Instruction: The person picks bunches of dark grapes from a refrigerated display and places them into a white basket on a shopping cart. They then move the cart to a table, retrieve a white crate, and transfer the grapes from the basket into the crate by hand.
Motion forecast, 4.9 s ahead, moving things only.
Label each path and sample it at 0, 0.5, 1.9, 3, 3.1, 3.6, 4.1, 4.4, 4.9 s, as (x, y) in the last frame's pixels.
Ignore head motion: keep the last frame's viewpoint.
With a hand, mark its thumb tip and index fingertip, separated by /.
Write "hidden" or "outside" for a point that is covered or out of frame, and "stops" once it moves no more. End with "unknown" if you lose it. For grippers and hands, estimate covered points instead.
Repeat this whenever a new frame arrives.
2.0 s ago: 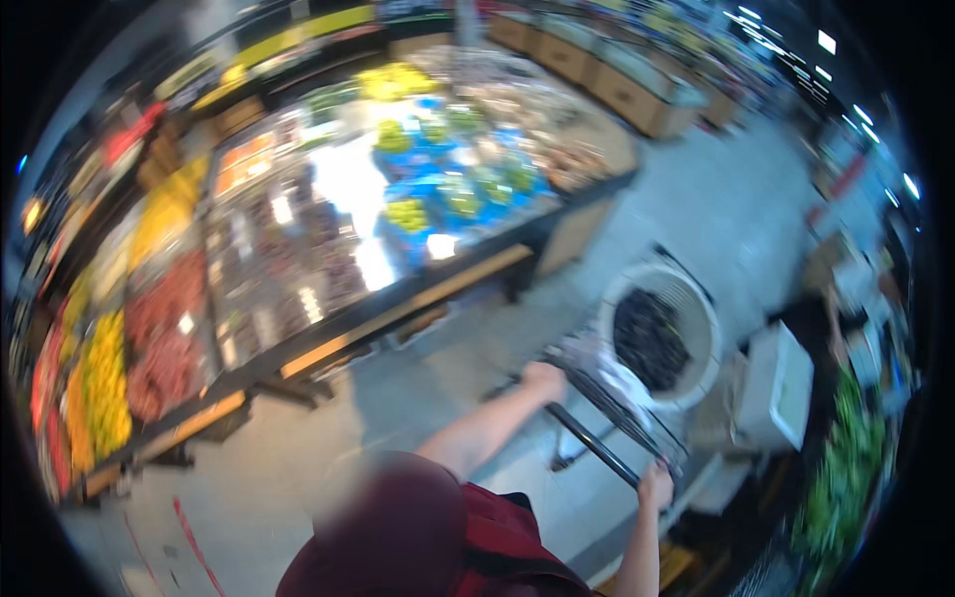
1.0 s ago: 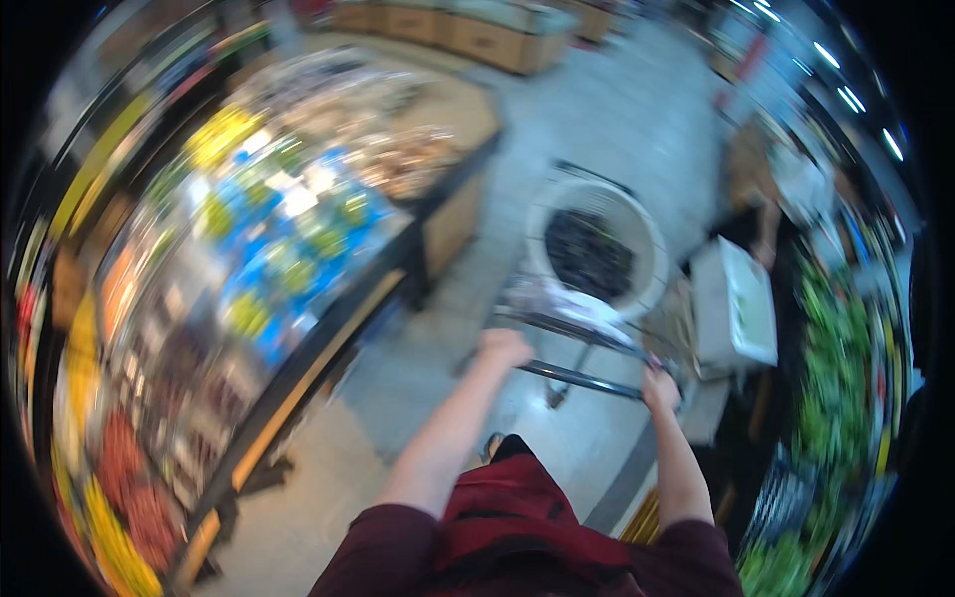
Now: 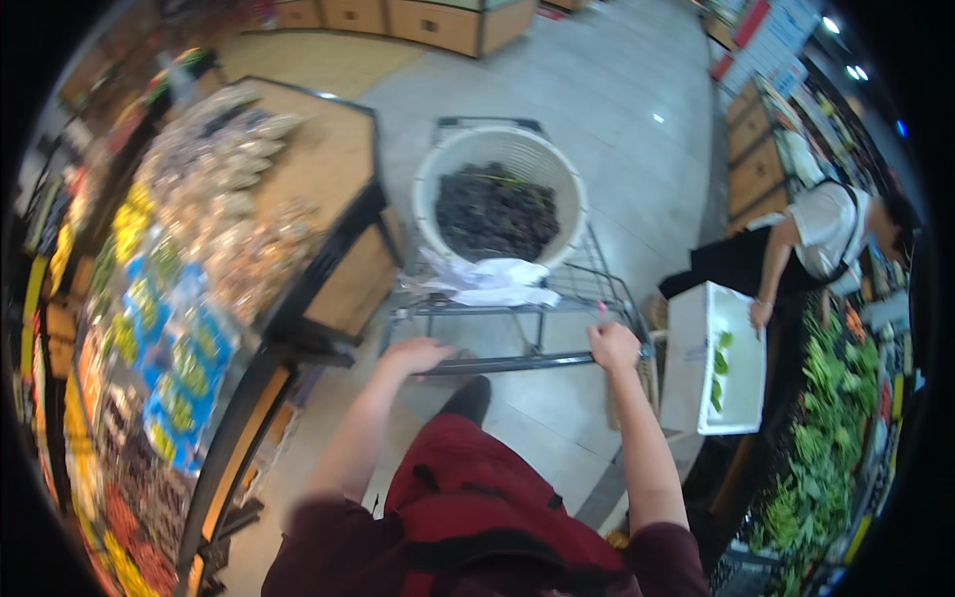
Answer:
metal shopping cart: (504, 261) (523, 183) (500, 81) (433, 32) (424, 28) (402, 15) (383, 9) (369, 9) (351, 6)
left hand: (453, 349)/(440, 358) (498, 257)/(486, 283) (502, 117)/(498, 121) (433, 51)/(432, 55) (421, 48)/(419, 53) (399, 30)/(396, 34) (383, 21)/(381, 25) (371, 20)/(369, 22) (357, 15)/(355, 18)
right hand: (594, 327)/(600, 338) (607, 235)/(612, 249) (561, 89)/(567, 93) (474, 28)/(477, 31) (463, 23)/(465, 25) (434, 10)/(437, 12) (412, 2)/(415, 4) (398, 0)/(400, 2) outside

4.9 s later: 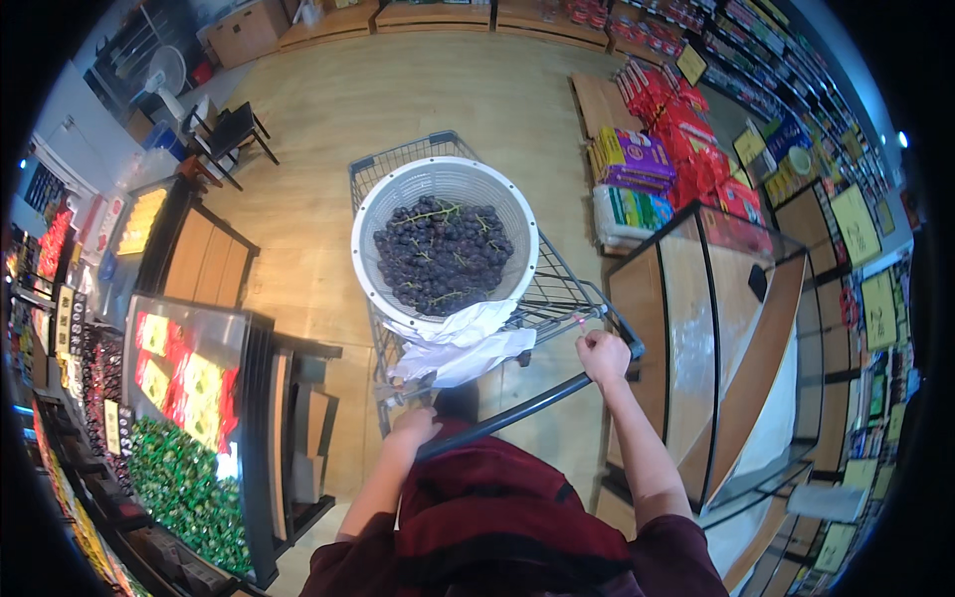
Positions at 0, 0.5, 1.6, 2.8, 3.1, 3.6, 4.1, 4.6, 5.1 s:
metal shopping cart: (460, 291) (425, 143) (357, 34) (288, 19) (274, 22) (248, 30) (227, 35) (211, 43) (196, 46)
left hand: (439, 428)/(432, 419) (415, 259)/(411, 259) (371, 80)/(368, 86) (308, 37)/(306, 42) (289, 35)/(288, 39) (261, 40)/(261, 44) (240, 30)/(240, 34) (225, 36)/(224, 41) (216, 40)/(214, 43)
right hand: (583, 340)/(587, 347) (533, 168)/(540, 177) (418, 25)/(423, 26) (325, 1)/(330, 2) (305, 2)/(310, 2) (271, 10)/(276, 11) (251, 19)/(254, 19) (231, 27)/(234, 27) (193, 57)/(191, 56)

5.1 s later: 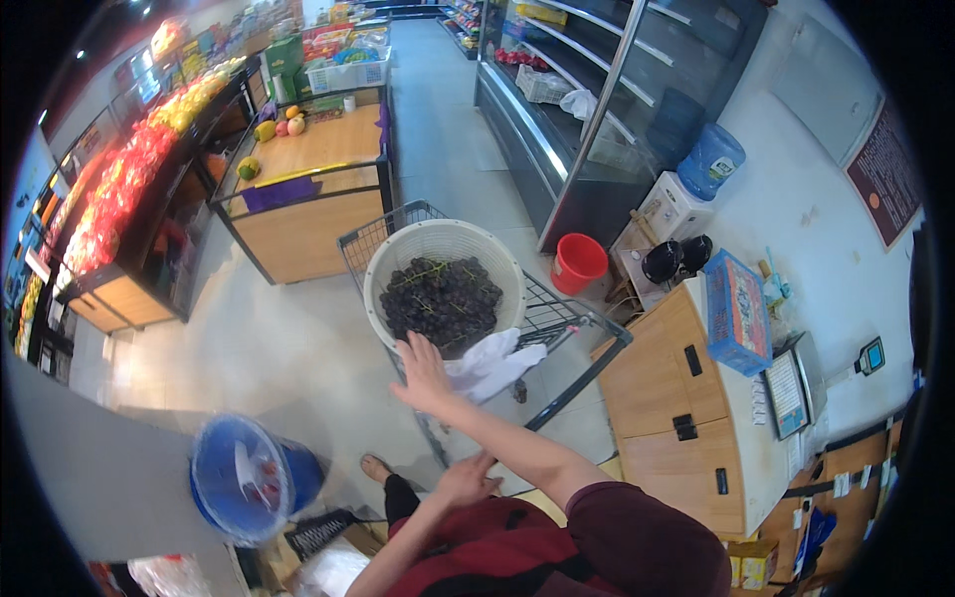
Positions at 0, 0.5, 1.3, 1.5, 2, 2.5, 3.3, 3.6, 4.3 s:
metal shopping cart: (460, 331) (433, 306) (401, 257) (401, 257) (401, 257) hidden hidden hidden hidden
left hand: (502, 480)/(499, 451) (312, 423)/(311, 418) (235, 392)/(236, 393) (234, 384)/(236, 387) (215, 302)/(218, 302) (224, 414)/(228, 420) (139, 379)/(143, 383) (139, 402)/(145, 409) (57, 387)/(58, 388)
right hand: (398, 382)/(406, 348) (416, 390)/(423, 354) (446, 394)/(451, 386) (426, 382)/(430, 379) (296, 219)/(300, 203) (310, 193)/(311, 185) (173, 277)/(181, 272) (136, 303)/(140, 301) (96, 322)/(101, 319)

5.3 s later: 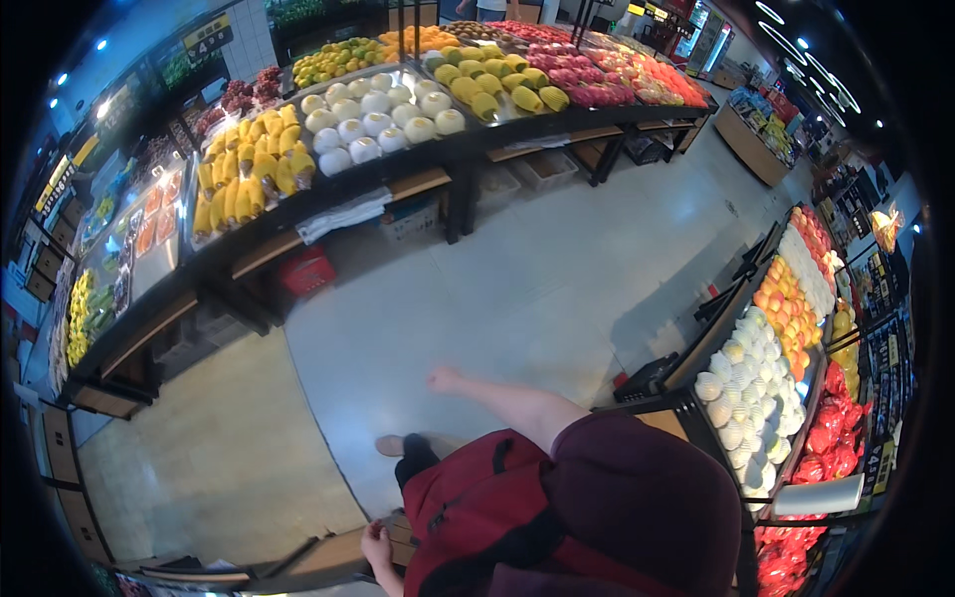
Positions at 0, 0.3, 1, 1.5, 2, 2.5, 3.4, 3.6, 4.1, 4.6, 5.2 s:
white plastic crate with cardboard liner: hidden hidden hidden (167, 345) (167, 345) (162, 339) (152, 444) (159, 482) (244, 496) (424, 503) outside
left hand: (383, 529)/(379, 522) (287, 476)/(287, 470) (299, 511)/(303, 511) (271, 488)/(279, 486) (245, 492)/(254, 491) (230, 465)/(238, 466) (172, 460)/(180, 465) (167, 474)/(189, 489) (262, 462)/(263, 457) (397, 449)/(403, 438) (582, 553)/(587, 546)
right hand: (432, 387)/(432, 388) (416, 393)/(419, 389) (281, 340)/(288, 340) (207, 364)/(213, 361) (186, 367)/(188, 354) (184, 345)/(177, 330) (162, 420)/(164, 424) (157, 444)/(160, 447) (214, 460)/(222, 464) (355, 502)/(363, 511) outside

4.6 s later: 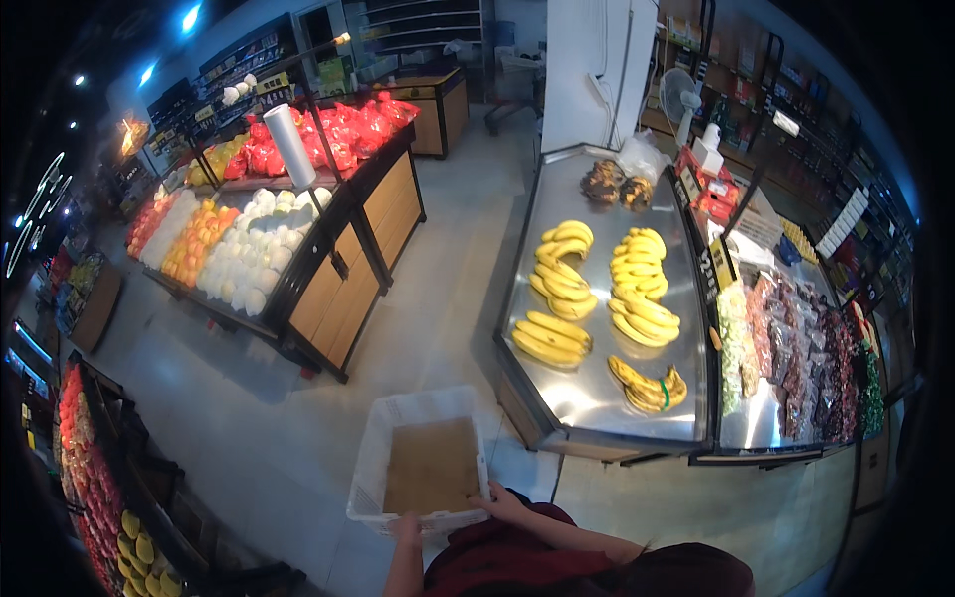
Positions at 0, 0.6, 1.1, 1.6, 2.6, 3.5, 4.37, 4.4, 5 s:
white plastic crate with cardboard liner: (424, 460) (398, 255) (446, 173) (471, 123) (454, 66) (425, 74) (440, 75) stops
yellow plastic grid lid: hidden hidden hidden (438, 50) hidden (443, 73) (416, 57) (415, 59) (401, 71)
left hand: (412, 510)/(405, 513) (369, 324)/(366, 324) (413, 208)/(412, 210) (442, 143)/(441, 146) (439, 80)/(438, 82) (412, 87)/(409, 89) (438, 86)/(430, 91) (438, 87)/(430, 92) (400, 80)/(398, 83)
right hand: (471, 500)/(486, 486) (422, 308)/(432, 298) (453, 207)/(465, 204) (470, 148)/(481, 148) (473, 80)/(483, 79) (459, 78)/(463, 82) (439, 48)/(438, 51) (433, 52)/(432, 55) (421, 61)/(419, 65)

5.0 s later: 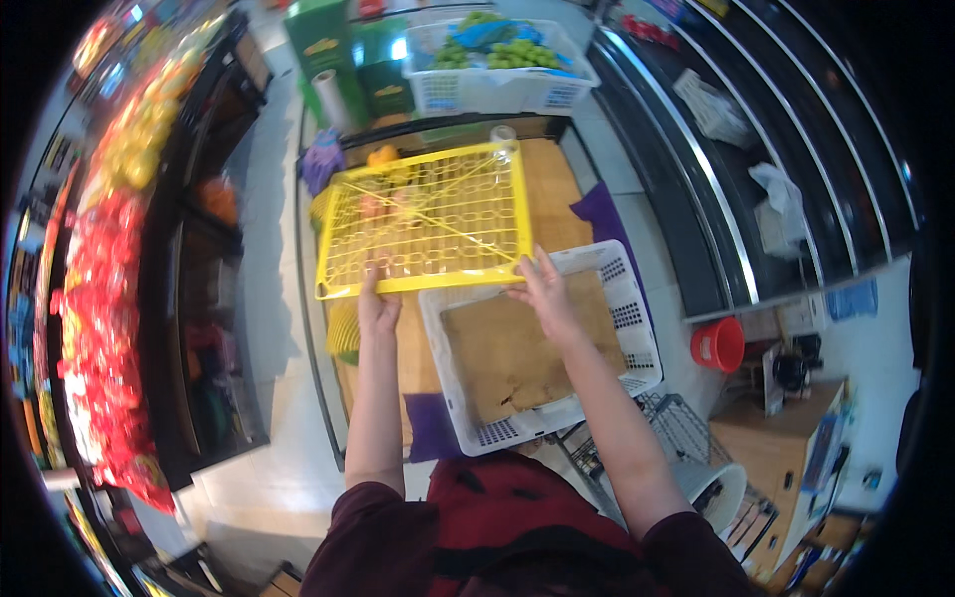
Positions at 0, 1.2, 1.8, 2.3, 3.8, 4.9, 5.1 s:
metal shopping cart: (679, 470) (679, 470) (638, 490) (644, 474) (646, 469) (650, 464) (654, 461)
yellow plastic grid lid: (425, 219) (389, 197) stops
bunch of dark grapes: hidden (678, 489) (678, 489) (668, 452) (704, 472) (795, 539) (800, 546)
left hand: (367, 267)/(370, 257) (547, 482)/(563, 483) (571, 435)/(571, 434) (608, 480)/(624, 470) (621, 488)/(643, 471) (616, 574)/(614, 553) (615, 572)/(609, 550)
right hand: (525, 263)/(524, 250) (618, 586)/(613, 581) (615, 565)/(609, 564) (689, 444)/(689, 447) (720, 471)/(718, 471) (818, 529)/(814, 529) (826, 536)/(824, 534)

